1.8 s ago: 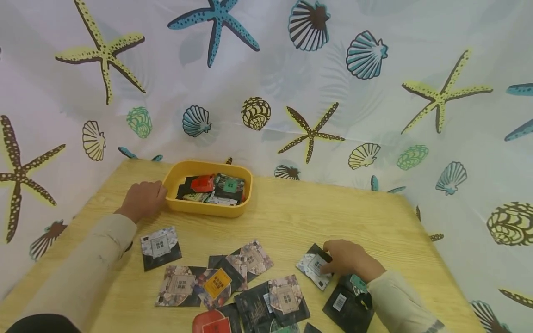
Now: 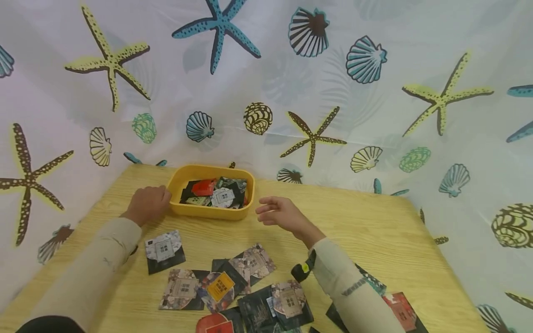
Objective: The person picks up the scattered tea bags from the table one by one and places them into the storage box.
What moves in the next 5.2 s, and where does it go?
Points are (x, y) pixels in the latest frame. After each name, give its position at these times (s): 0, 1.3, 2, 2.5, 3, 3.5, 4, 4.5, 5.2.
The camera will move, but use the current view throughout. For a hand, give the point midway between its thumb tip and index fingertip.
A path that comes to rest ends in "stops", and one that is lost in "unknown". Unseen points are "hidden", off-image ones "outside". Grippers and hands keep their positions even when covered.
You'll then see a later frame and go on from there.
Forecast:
red and black tea bag: (402, 313) (379, 291) (251, 189) (218, 185) stops
teal and black tea bag: (371, 281) (371, 281) (371, 281) (371, 281) (344, 262) (342, 266) (320, 231) (250, 188) (191, 192)
right hand: (263, 207) (369, 275) (260, 192) (269, 190) (360, 255) (341, 253) (323, 219) (264, 188) (281, 228)

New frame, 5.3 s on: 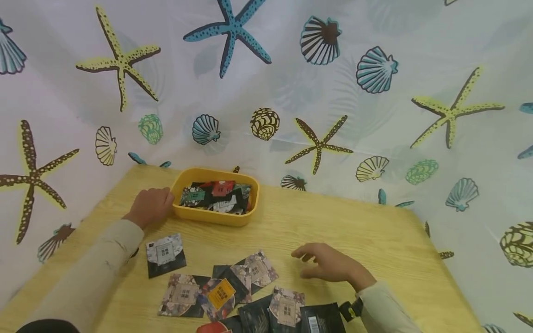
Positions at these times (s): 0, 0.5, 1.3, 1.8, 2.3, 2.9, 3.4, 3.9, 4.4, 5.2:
pink floral tea bag: (286, 309) (286, 310) (275, 311) (276, 284) (240, 195) (220, 201) stops
pink floral tea bag: (257, 269) (257, 269) (257, 269) (257, 269) (257, 269) (253, 271) (249, 268) (243, 208) (236, 198) (238, 197)
right hand: (294, 257) (288, 293) (286, 285) (279, 274) (248, 201) (256, 236) (265, 264) (253, 207) (246, 189) (256, 207)

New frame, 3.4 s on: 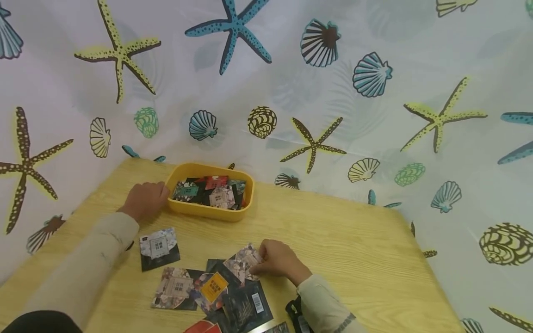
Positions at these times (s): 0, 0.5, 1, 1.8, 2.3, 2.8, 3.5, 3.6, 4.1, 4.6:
pink floral tea bag: (244, 264) (239, 205) (231, 194) (240, 193) stops
black tea bag with barcode: (310, 317) (310, 317) (310, 317) (310, 317) (310, 317) (310, 317) (310, 317) (317, 319) (313, 321) (266, 223)
right hand: (259, 260) (249, 203) (242, 186) (252, 204) (299, 238) unknown

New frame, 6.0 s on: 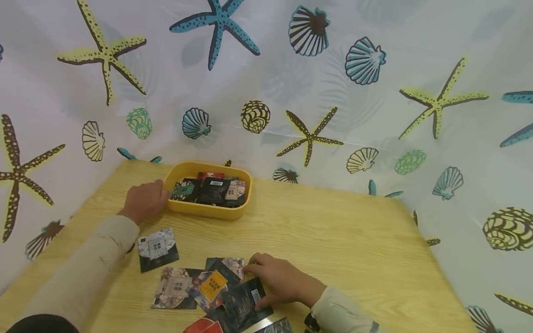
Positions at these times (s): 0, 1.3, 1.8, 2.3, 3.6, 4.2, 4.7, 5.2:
black tea bag with barcode: (247, 301) (211, 189) (208, 193) (208, 193) (208, 193) (208, 193) (208, 193) hidden
orange-label floral tea bag: (213, 285) (213, 285) (213, 285) (213, 286) (216, 184) stops
beige floral tea bag: (230, 266) (230, 266) (230, 266) (230, 266) (230, 266) (230, 266) (225, 275) (222, 222)
right hand: (250, 284) (228, 185) (235, 240) (212, 280) (225, 188) (231, 219) (231, 261) (234, 216)

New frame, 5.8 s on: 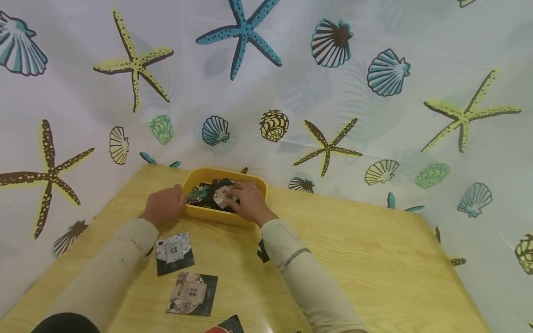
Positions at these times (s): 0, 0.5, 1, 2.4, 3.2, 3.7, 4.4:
beige floral tea bag: (222, 194) (216, 191) (206, 192) stops
bright red and black tea bag: (227, 327) (227, 327) (223, 332) (256, 190) (256, 196) stops
green and black tea bag: outside outside outside outside outside outside (251, 196)
right hand: (230, 196) (217, 197) (230, 304) (265, 196) (279, 309) (276, 326) (256, 193)

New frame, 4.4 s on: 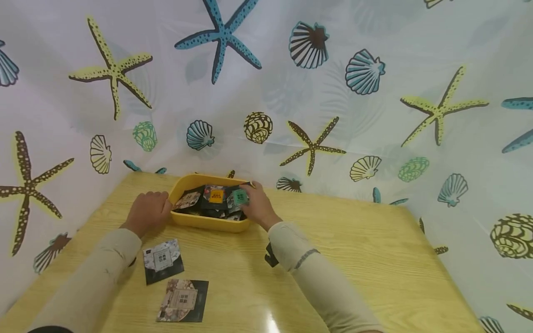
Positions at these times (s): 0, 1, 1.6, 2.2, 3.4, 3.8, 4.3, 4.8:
green and black tea bag: (238, 198) (223, 197) (223, 197) (223, 197) hidden hidden hidden hidden
black tea bag with barcode: hidden hidden hidden (246, 199) (217, 199) (217, 199) (217, 199) hidden
brown floral tea bag: (182, 301) (182, 301) (182, 301) (182, 301) (181, 299) (175, 306) (198, 184) (192, 200)
right hand: (243, 195) (288, 286) outside (248, 195) (191, 288) (190, 288) (206, 179) (205, 199)

